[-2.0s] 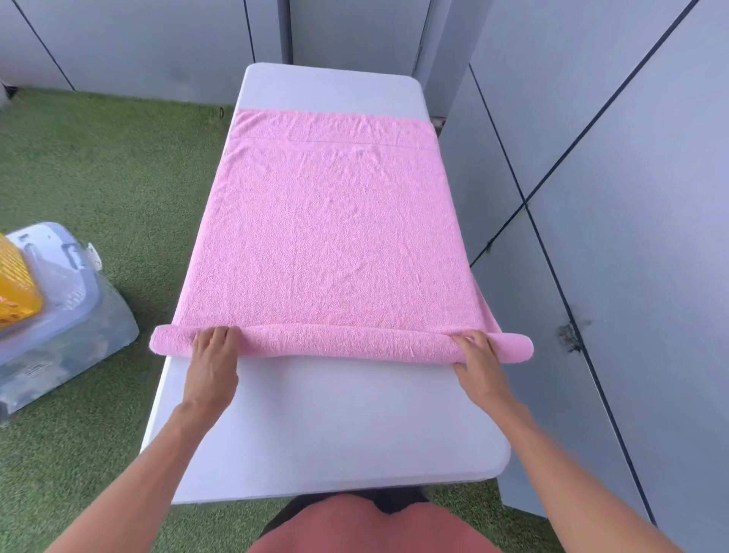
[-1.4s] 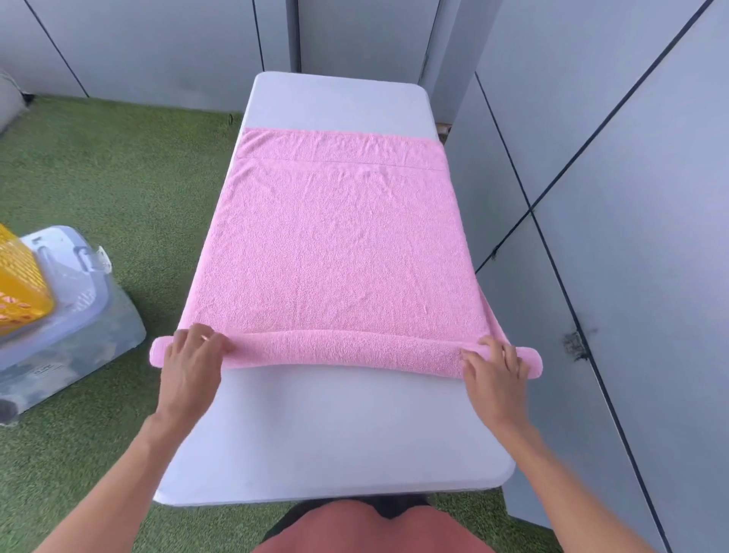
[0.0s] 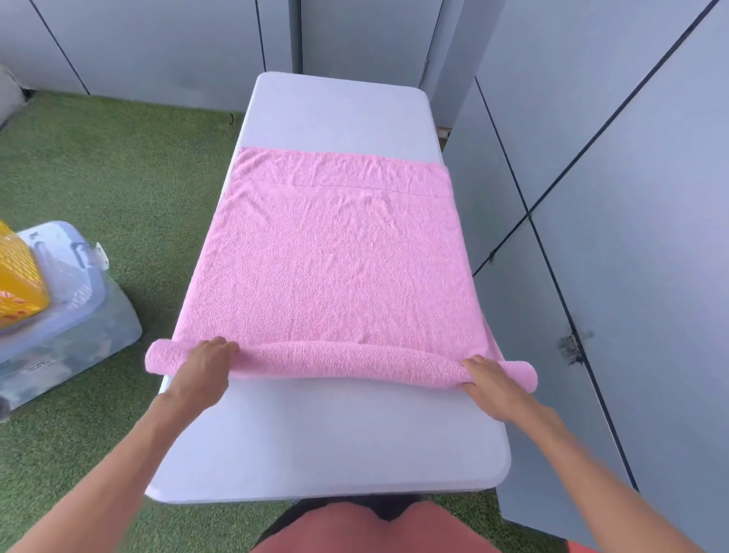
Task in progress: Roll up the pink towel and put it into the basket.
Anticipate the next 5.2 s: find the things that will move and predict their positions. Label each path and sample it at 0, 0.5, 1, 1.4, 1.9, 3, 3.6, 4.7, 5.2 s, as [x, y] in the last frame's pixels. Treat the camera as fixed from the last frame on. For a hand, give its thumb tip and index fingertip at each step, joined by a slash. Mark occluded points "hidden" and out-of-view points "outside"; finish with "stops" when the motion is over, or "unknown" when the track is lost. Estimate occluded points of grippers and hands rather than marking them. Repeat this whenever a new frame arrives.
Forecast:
pink towel: [336, 269] [338, 275] [335, 296] [336, 287] [334, 307] [337, 309] [340, 321] [341, 331] [342, 339]
left hand: [209, 365]/[229, 357] [249, 382]/[238, 353] [224, 377]/[237, 355] [249, 391]/[241, 351] [235, 385]/[245, 357] [255, 385]/[252, 343] [237, 346]/[248, 330] [234, 367]/[250, 335] [249, 372]/[240, 340]
right hand: [464, 378]/[462, 369] [446, 394]/[458, 365] [454, 397]/[455, 377] [439, 398]/[452, 363] [450, 393]/[455, 376] [436, 382]/[446, 343] [448, 359]/[447, 343] [442, 371]/[440, 342] [430, 364]/[440, 332]

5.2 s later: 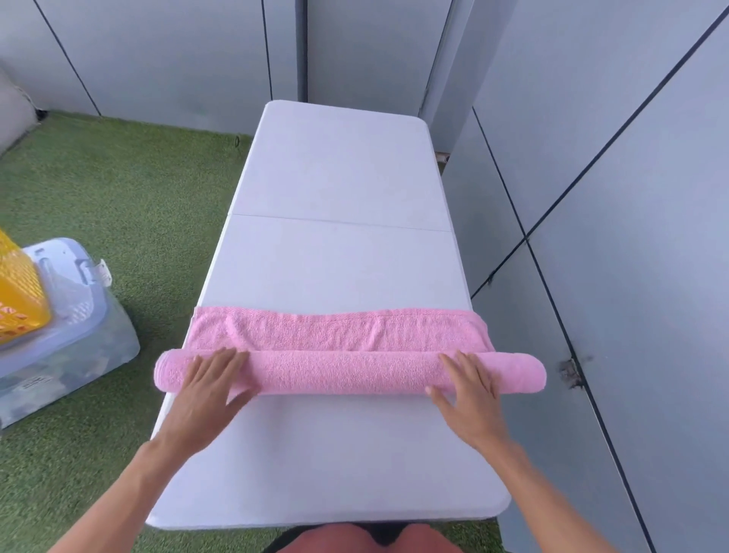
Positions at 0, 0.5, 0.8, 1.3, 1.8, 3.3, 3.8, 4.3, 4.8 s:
pink towel: [344, 360] [345, 378] [351, 363] [350, 399] [351, 365] [392, 377] [171, 377] outside outside
left hand: [252, 393]/[243, 360] [233, 392]/[243, 363] [256, 379]/[250, 341] [231, 403]/[249, 369] [243, 382]/[236, 352] [394, 418]/[382, 438] [112, 425]/[105, 415] outside outside
right hand: [432, 387]/[442, 355] [447, 400]/[441, 373] [442, 377]/[451, 355] [447, 411]/[444, 385] [454, 381]/[470, 358] [389, 444]/[429, 370] [178, 425]/[215, 354] outside outside

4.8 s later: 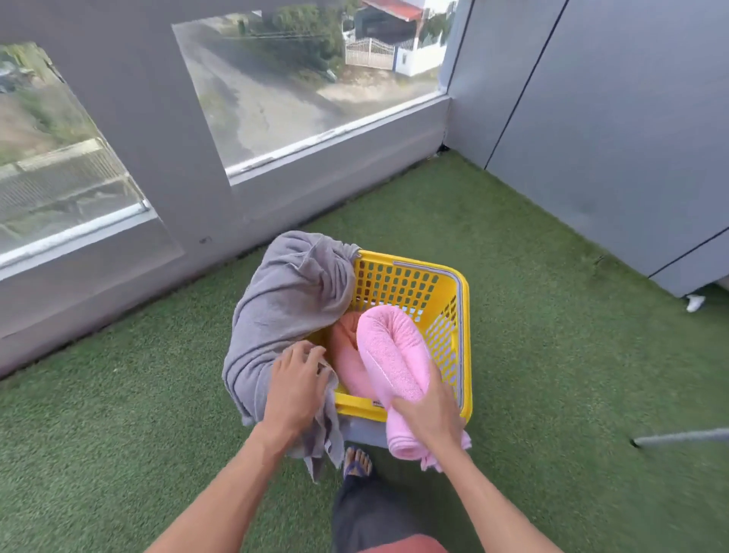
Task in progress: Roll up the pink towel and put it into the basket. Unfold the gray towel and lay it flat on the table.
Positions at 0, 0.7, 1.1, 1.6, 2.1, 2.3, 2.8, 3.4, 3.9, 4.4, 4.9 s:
pink towel: [402, 374] [372, 345] [375, 343] [375, 343] [375, 343] [375, 343] [375, 343] [375, 343] [375, 343] hidden hidden
gray towel: [282, 314] [282, 314] [282, 314] [291, 304] [220, 278] [138, 300] outside hidden outside outside outside
left hand: [326, 370]/[323, 356] [288, 336]/[280, 314] [290, 276]/[287, 256] [289, 245]/[288, 250] [119, 155]/[121, 161] outside unknown
right hand: [390, 396]/[433, 360] [353, 375]/[384, 358] [325, 264]/[319, 242] [302, 242]/[304, 243] [152, 157]/[158, 159] outside unknown

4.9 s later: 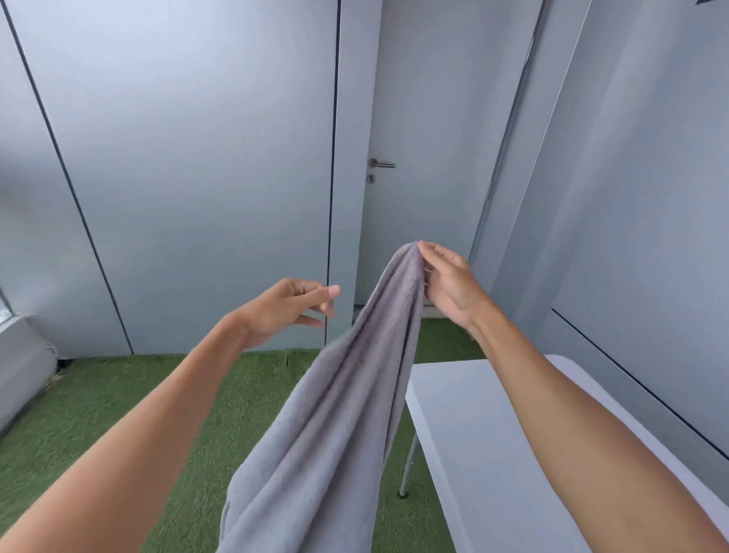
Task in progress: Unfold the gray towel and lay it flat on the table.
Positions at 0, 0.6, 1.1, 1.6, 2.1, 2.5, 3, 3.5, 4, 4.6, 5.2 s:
gray towel: [336, 428] [392, 281] [370, 254] [342, 241] [351, 233] [352, 250] [357, 261] [342, 257] [348, 256] [354, 260] [357, 259]
left hand: [340, 288]/[323, 311] [394, 219]/[390, 230] [359, 201]/[354, 215] [368, 198]/[364, 204] [362, 195]/[357, 204] [354, 224]/[348, 230] [349, 222]/[342, 228] [349, 200]/[349, 205] [349, 220]/[344, 220] [328, 220]/[338, 224] [360, 218]/[360, 222]
right hand: [415, 246]/[411, 251] [395, 222]/[392, 230] [417, 203]/[414, 205] [368, 211]/[364, 216] [374, 207]/[369, 207] [374, 209]/[371, 213] [400, 213]/[397, 217] [357, 225]/[358, 227] [355, 212]/[357, 215] [376, 223]/[380, 231] [367, 225]/[370, 230]

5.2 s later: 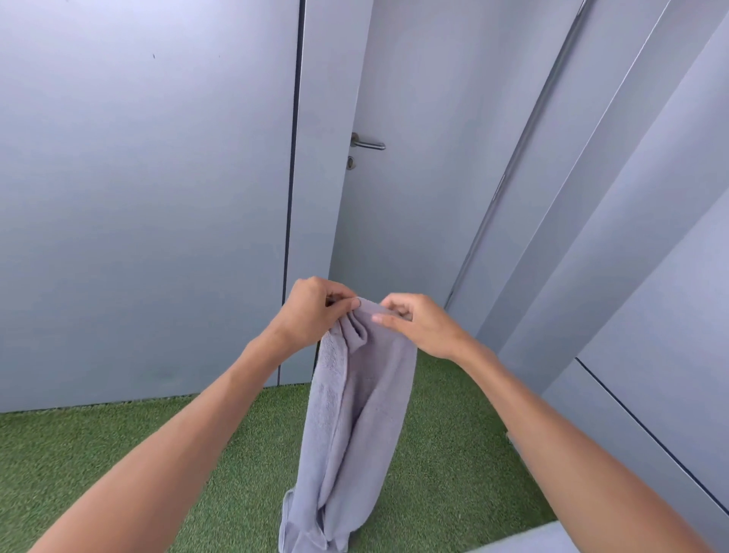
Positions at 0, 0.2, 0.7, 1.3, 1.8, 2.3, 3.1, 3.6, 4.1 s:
gray towel: [353, 422] [346, 406] [360, 424] [390, 455] [480, 496] [499, 524] outside outside outside
left hand: [356, 301]/[355, 308] [303, 285]/[301, 296] [372, 318]/[363, 324] [392, 361]/[390, 367] [443, 476]/[450, 456] outside outside outside unknown
right hand: [372, 318]/[376, 323] [409, 338]/[416, 348] [386, 318]/[393, 318] [502, 420]/[509, 423] [646, 463]/[639, 456] [675, 492]/[671, 485] outside outside outside

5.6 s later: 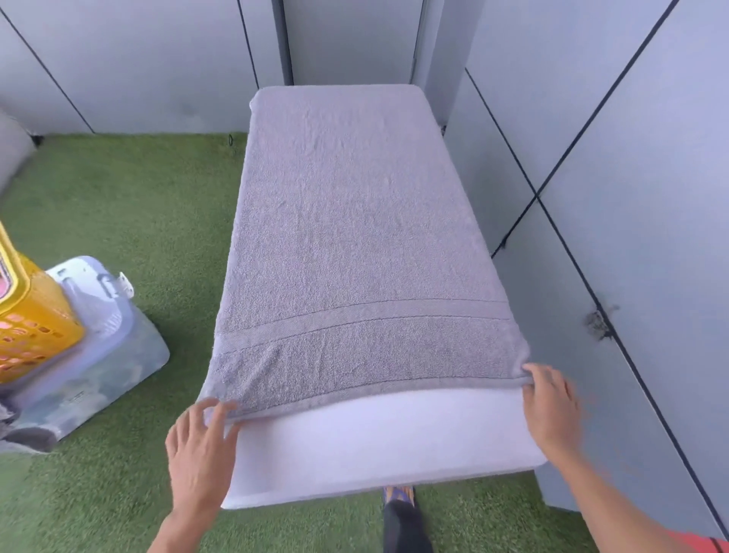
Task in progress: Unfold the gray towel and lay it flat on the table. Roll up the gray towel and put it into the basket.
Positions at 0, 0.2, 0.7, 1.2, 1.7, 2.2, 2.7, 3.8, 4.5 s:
left hand: [235, 435]/[234, 414] [295, 429]/[305, 402] [271, 444]/[281, 422] [249, 430]/[251, 425] [198, 441]/[217, 434] [185, 443]/[217, 439] [206, 435]/[213, 429] [209, 438]/[215, 433] [215, 465]/[222, 438]
right hand: [531, 396]/[529, 376] [510, 390]/[497, 370] [521, 408]/[510, 396] [535, 411]/[526, 412] [526, 409]/[517, 394] [532, 406]/[527, 403] [533, 404]/[529, 400] [540, 402]/[533, 406] [534, 421]/[527, 399]

